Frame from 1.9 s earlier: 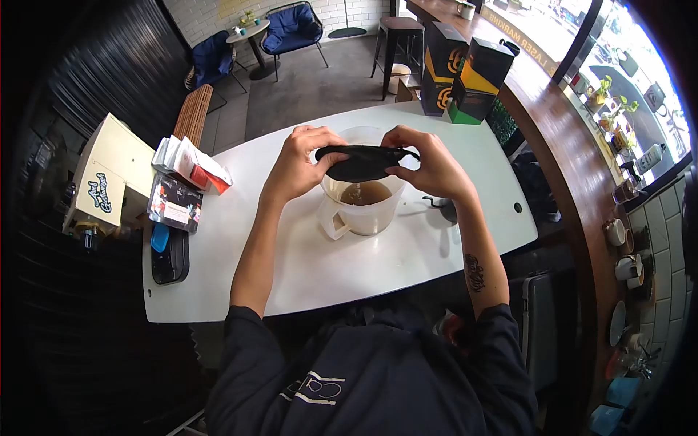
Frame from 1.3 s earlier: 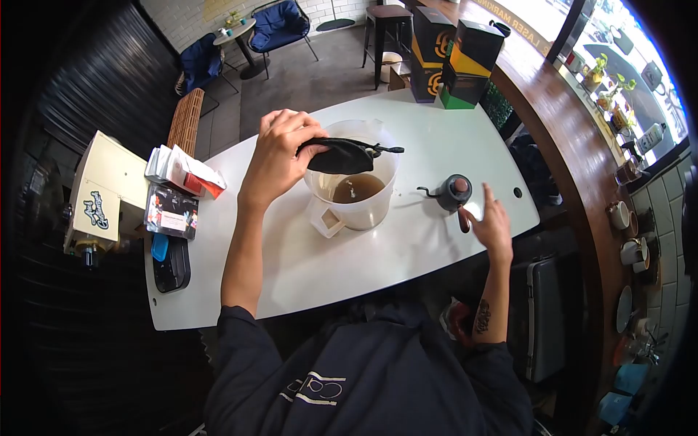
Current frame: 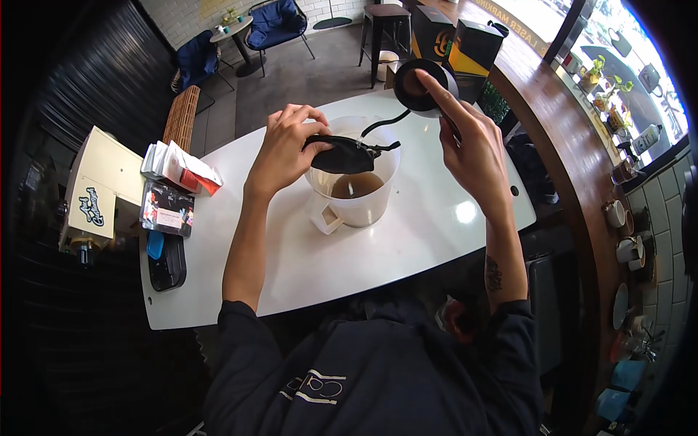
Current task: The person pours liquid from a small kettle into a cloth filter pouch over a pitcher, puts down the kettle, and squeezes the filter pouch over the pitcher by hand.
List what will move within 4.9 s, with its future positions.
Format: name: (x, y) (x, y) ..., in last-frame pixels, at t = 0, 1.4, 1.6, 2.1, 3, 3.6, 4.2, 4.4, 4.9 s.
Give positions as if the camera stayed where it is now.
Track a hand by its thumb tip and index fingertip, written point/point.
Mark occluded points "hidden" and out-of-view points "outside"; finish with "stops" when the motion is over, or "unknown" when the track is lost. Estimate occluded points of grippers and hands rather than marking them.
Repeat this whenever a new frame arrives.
small black gooseneck kettle: (424, 87) (418, 79) (416, 76) (413, 77) (399, 74) (401, 75) (404, 75) stops
left hand: (324, 144)/(325, 135) (327, 140)/(327, 132) (326, 140)/(325, 131) (328, 139)/(327, 132) (325, 140)/(327, 131) (323, 137)/(327, 130) (317, 136)/(329, 128) stops
right hand: (448, 122)/(423, 69) (445, 116)/(403, 72) (447, 115)/(400, 72) (443, 115)/(396, 73) (436, 117)/(378, 80) (437, 117)/(382, 82) (436, 110)/(386, 76) (439, 109)/(391, 75) (440, 107)/(397, 68)

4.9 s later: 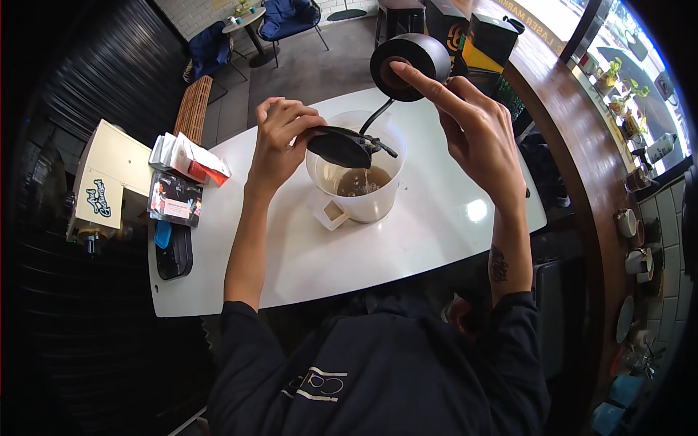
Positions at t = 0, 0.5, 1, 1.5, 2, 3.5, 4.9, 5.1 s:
black cloth filter pouch: (342, 147) (344, 147) (343, 147) (352, 153) (357, 150) (345, 150) (331, 139) (331, 140)
small black gooseneck kettle: (410, 66) (433, 76) (494, 158) (505, 195) (504, 195) stops
left hand: (318, 127)/(322, 121) (321, 127)/(325, 121) (321, 125)/(323, 118) (325, 131)/(335, 126) (335, 134)/(336, 125) (326, 133)/(326, 126) (315, 120)/(313, 127) (313, 121)/(315, 128)
right hand: (448, 104)/(400, 63) (457, 111)/(439, 59) (500, 173)/(511, 143) (507, 207)/(521, 184) (504, 209)/(521, 185) (356, 150)/(348, 132) (393, 115)/(392, 114) (387, 119)/(387, 113)

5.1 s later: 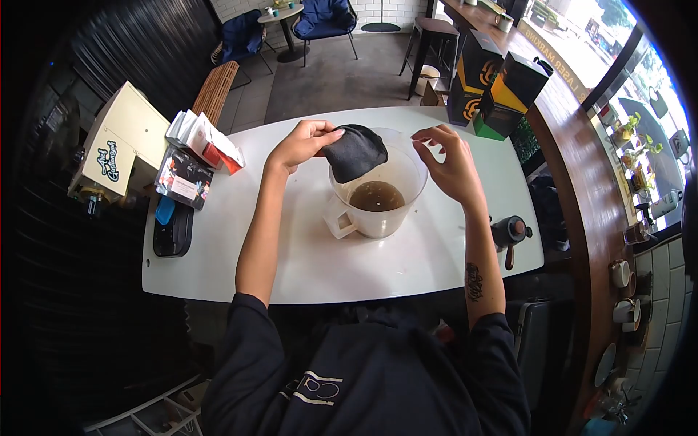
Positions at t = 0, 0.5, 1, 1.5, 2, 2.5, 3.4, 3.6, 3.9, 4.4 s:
right hand: (415, 142)/(415, 136) (389, 166)/(387, 151) (354, 190)/(346, 170) (384, 159)/(374, 157) (359, 177)/(343, 176) (378, 157)/(376, 113) (374, 154)/(365, 131) (375, 148)/(370, 133) (370, 149)/(368, 128) (365, 140)/(355, 125)

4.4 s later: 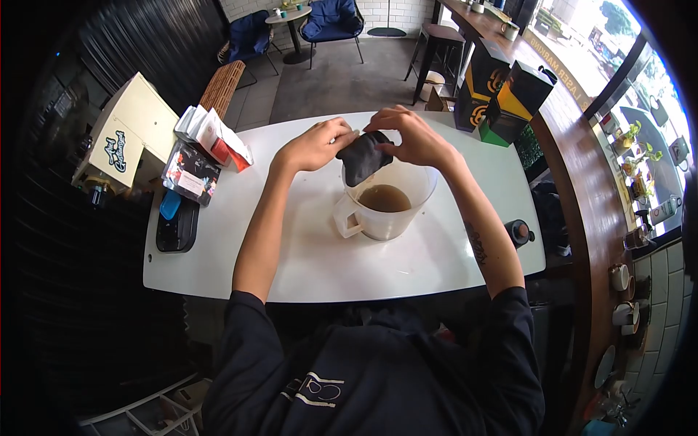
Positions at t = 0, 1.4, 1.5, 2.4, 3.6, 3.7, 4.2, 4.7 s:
black cloth filter pouch: (364, 156) (368, 157) (368, 157) (369, 156) (380, 160) (382, 157) (378, 160) (394, 152)
left hand: (354, 135)/(355, 137) (360, 150)/(355, 134) (362, 149)/(357, 133) (363, 157)/(358, 141) (378, 136)/(375, 118) (375, 136)/(374, 115) (368, 143)/(367, 125) (373, 155)/(367, 122)
right hand: (378, 141)/(369, 126) (371, 135)/(361, 129) (372, 136)/(362, 128) (379, 136)/(366, 125) (385, 152)/(386, 140) (388, 147)/(390, 138) (387, 153)/(388, 149) (408, 141)/(405, 137)

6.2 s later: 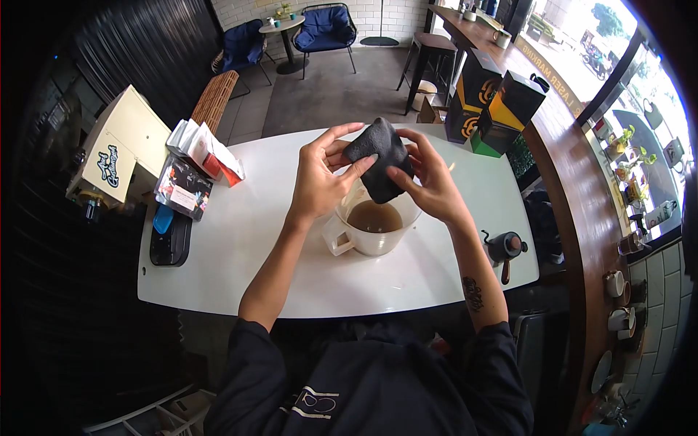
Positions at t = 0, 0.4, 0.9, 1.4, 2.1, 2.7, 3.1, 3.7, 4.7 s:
black cloth filter pouch: (380, 159) (388, 168) (389, 175) (379, 171) (385, 172) (388, 172) (382, 175) stops
left hand: (373, 160)/(365, 124) (369, 180)/(382, 137) (348, 165)/(377, 144) (370, 182)/(381, 138) (371, 183)/(389, 149) (368, 168)/(389, 144) (372, 181)/(393, 133) (387, 173)/(392, 134) (389, 172)/(396, 148)
right hand: (389, 164)/(393, 135) (396, 175)/(398, 139) (390, 179)/(387, 146) (391, 176)/(389, 159) (398, 176)/(389, 158) (394, 180)/(389, 162) (388, 181)/(386, 163) (397, 182)/(395, 153) (395, 175)/(390, 158)

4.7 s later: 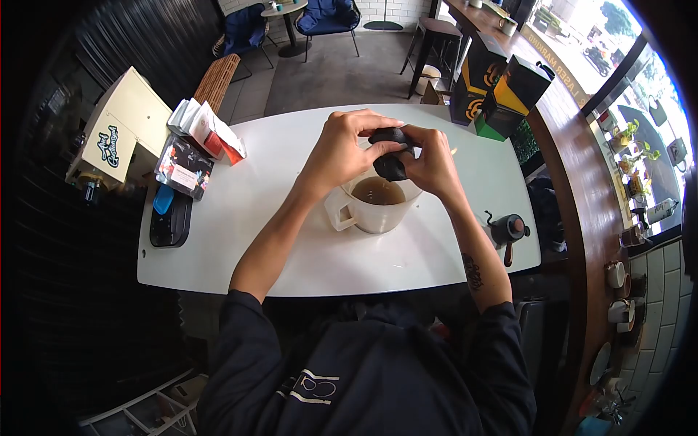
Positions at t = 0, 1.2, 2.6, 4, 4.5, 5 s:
left hand: (395, 145)/(402, 121) (385, 140)/(393, 113) (383, 152)/(386, 136) (372, 134)/(377, 122) (372, 129)/(374, 118) (375, 128)/(377, 117)
right hand: (400, 149)/(395, 133) (398, 149)/(398, 139) (402, 145)/(404, 131) (385, 179)/(394, 149) (393, 165)/(398, 151) (377, 164)/(388, 133)

